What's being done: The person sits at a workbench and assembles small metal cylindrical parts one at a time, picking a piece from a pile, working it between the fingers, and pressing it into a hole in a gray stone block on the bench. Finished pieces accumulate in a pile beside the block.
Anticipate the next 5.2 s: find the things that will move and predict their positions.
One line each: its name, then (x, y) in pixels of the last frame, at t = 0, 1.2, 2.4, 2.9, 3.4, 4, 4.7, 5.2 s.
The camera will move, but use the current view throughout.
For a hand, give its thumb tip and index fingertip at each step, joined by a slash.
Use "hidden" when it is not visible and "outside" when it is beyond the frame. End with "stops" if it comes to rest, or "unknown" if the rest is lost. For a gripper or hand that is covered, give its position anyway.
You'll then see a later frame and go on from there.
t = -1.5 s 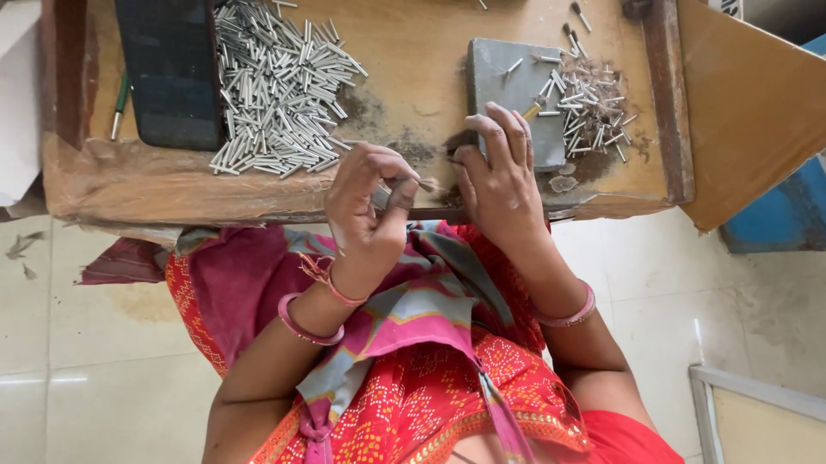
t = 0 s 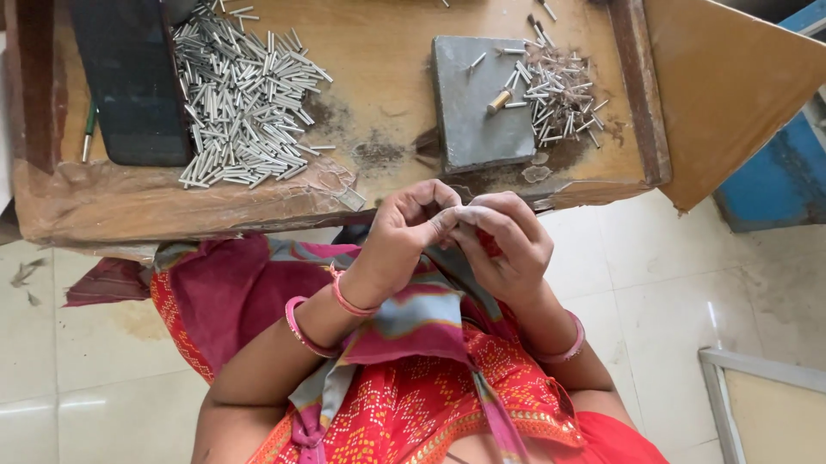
brass cylinder: (498, 102) hidden hidden (479, 143) (487, 138) (480, 144) (483, 139) (471, 141)
small silver metal tube: (457, 217) hidden (493, 84) stops
tuft of brown bristles: hidden hidden hidden hidden hidden hidden (499, 164) (486, 196)
left hand: (455, 214)/(455, 212) (487, 115)/(513, 91) (479, 154)/(475, 138) (480, 154)/(475, 142) (481, 153)/(474, 140) (481, 152)/(474, 141) (481, 165)/(484, 128) (478, 197)/(475, 190)
right hand: (458, 224)/(472, 206) (525, 181)/(526, 176) (488, 150)/(485, 117) (493, 156)/(489, 123) (501, 125)/(495, 119) (493, 159)/(499, 123) (513, 147)/(515, 146) (510, 193)/(511, 184)

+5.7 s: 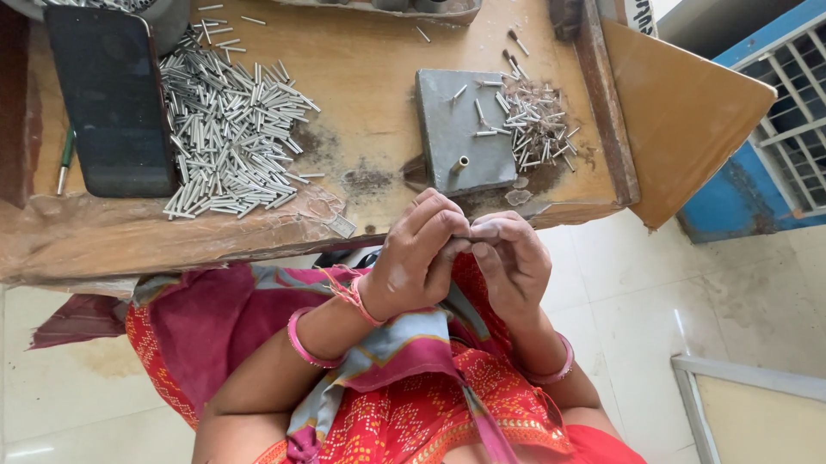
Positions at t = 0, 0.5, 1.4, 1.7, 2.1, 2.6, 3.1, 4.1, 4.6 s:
small silver metal tube: hidden hidden hidden hidden hidden hidden (446, 232) (441, 239) (445, 250)
tuft of brown bristles: hidden hidden (403, 233) (414, 238) (438, 211) hidden hidden hidden hidden
left hand: (454, 239)/(458, 227) (440, 258)/(454, 238) (404, 239)/(395, 237) (414, 242)/(412, 240) (301, 178)/(303, 168) (423, 226)/(430, 217) (433, 252)/(439, 229) (433, 245)/(427, 238) (441, 257)/(433, 253)
right hand: (481, 243)/(486, 227) (465, 242)/(467, 235) (411, 252)/(414, 225) (425, 246)/(425, 239) (444, 211)/(445, 206) (455, 218)/(448, 213) (458, 237)/(454, 236) (465, 249)/(465, 245) (462, 249)/(462, 247)

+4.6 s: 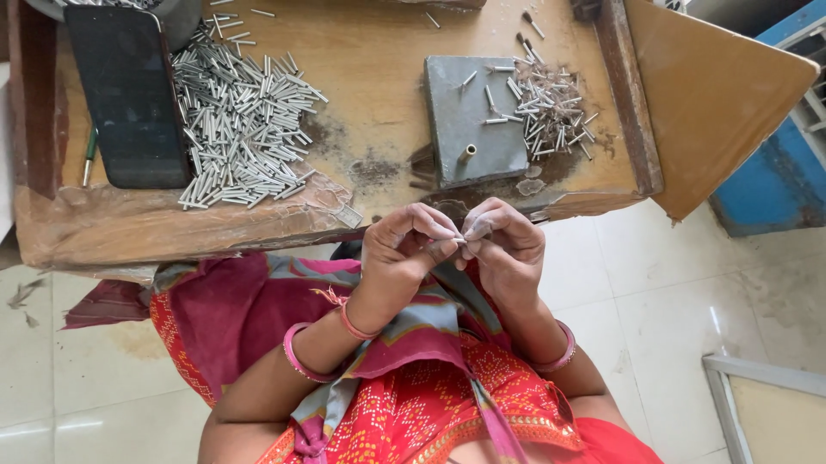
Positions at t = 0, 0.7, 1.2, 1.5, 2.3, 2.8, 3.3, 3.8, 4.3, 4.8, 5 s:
small silver metal tube: (458, 240) (455, 243) (457, 242) (460, 241) (463, 237) (455, 217) hidden hidden hidden hidden hidden
left hand: (454, 247)/(446, 243) (449, 246)/(439, 243) (454, 243)/(444, 240) (454, 244)/(446, 239) (459, 242)/(453, 236) (442, 230)/(449, 219) (463, 269)/(484, 253) (465, 273)/(470, 258) (465, 277)/(473, 253) (462, 265)/(471, 245) (466, 249)/(474, 234)
right hand: (476, 240)/(476, 237) (471, 248)/(474, 244) (472, 243)/(473, 238) (473, 240)/(475, 240) (475, 239)/(476, 231) (481, 242)/(480, 235) (486, 256)/(479, 250) (486, 278)/(473, 261) (485, 276)/(476, 261) (481, 264)/(474, 252) (480, 255)/(473, 246)

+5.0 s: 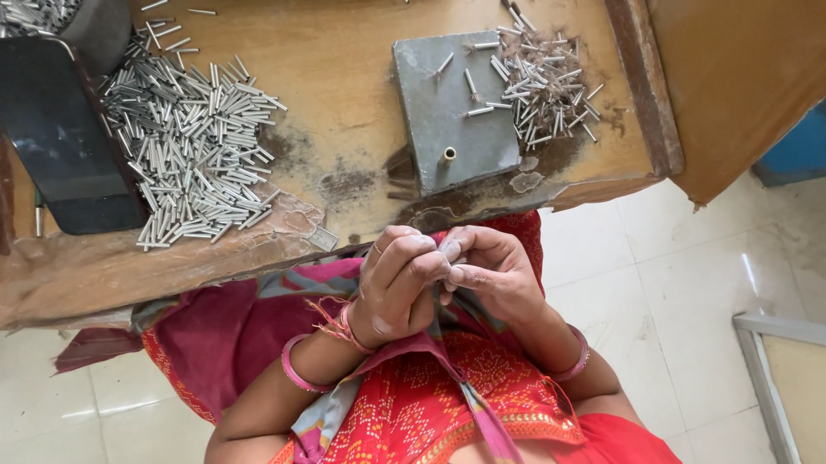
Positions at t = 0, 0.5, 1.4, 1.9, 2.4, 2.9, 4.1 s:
right hand: (458, 267)/(450, 256) (460, 265)/(455, 252) (472, 260)/(469, 254) (466, 265)/(464, 261) stops

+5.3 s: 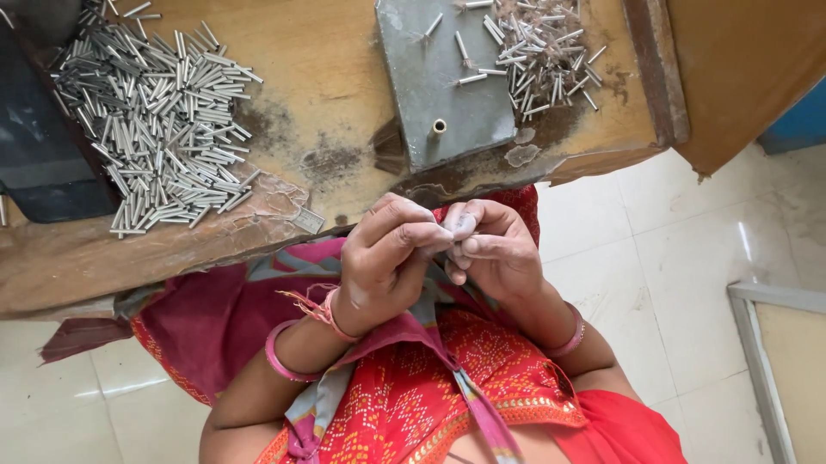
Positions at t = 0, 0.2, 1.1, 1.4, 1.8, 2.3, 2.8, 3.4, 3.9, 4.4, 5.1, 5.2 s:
small silver metal tube: hidden hidden (439, 235) (438, 233) (436, 232) (426, 238) (417, 241) (390, 235) (364, 205) (388, 229) (399, 193) (418, 156)
tuft of brown bristles: hidden hidden hidden hidden hidden (428, 240) (424, 242) (397, 224) (372, 207) hidden hidden hidden
left hand: (437, 238)/(443, 229) (435, 259)/(451, 241) (434, 241)/(427, 235) (435, 240)/(427, 239) (435, 241)/(427, 240) (414, 237)/(410, 234) (416, 245)/(406, 242) (393, 236)/(379, 240) (357, 208)/(342, 207) (385, 225)/(375, 229) (395, 195)/(383, 194) (394, 186)/(378, 175)
right hand: (472, 240)/(467, 233) (467, 244)/(463, 238) (461, 238)/(460, 233) (459, 235)/(459, 228) (455, 233)/(456, 228) (444, 235)/(436, 227) (432, 239)/(433, 233) (409, 230)/(408, 227) (373, 207)/(373, 179) (390, 226)/(396, 223) (421, 175)/(422, 174) (444, 143)/(443, 141)

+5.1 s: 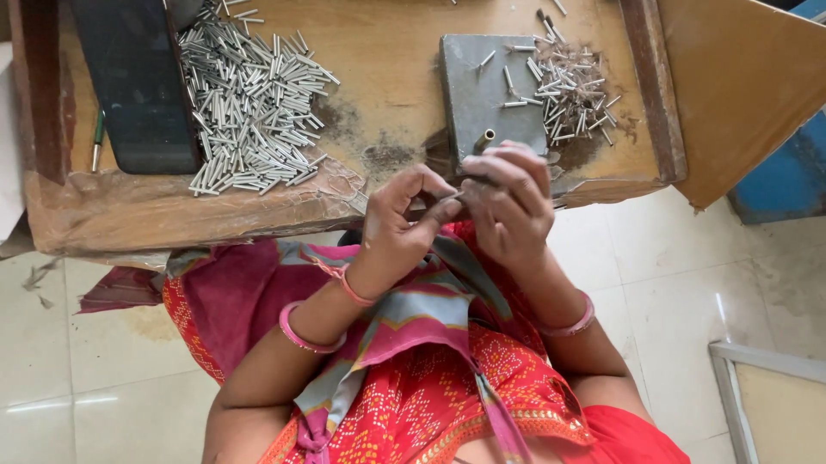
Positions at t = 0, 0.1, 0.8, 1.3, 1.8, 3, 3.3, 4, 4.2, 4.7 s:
small silver metal tube: (456, 196) (474, 166) (498, 136) (517, 113) stops
left hand: (449, 199)/(438, 197) (449, 191)/(438, 179) (432, 110)/(452, 106) (417, 141)/(415, 132) (426, 154)/(422, 143) (330, 167)/(330, 148) (357, 168)/(365, 156) (459, 217)/(465, 197) (461, 231)/(464, 208) (462, 221)/(454, 214)
right hand: (478, 180)/(480, 180) (498, 157)/(498, 155) (485, 120)/(476, 107) (446, 151)/(442, 140) (452, 141)/(453, 127) (454, 209)/(458, 204) (447, 202)/(455, 198) (479, 202)/(473, 201) (484, 223)/(473, 204) (489, 215)/(492, 208)

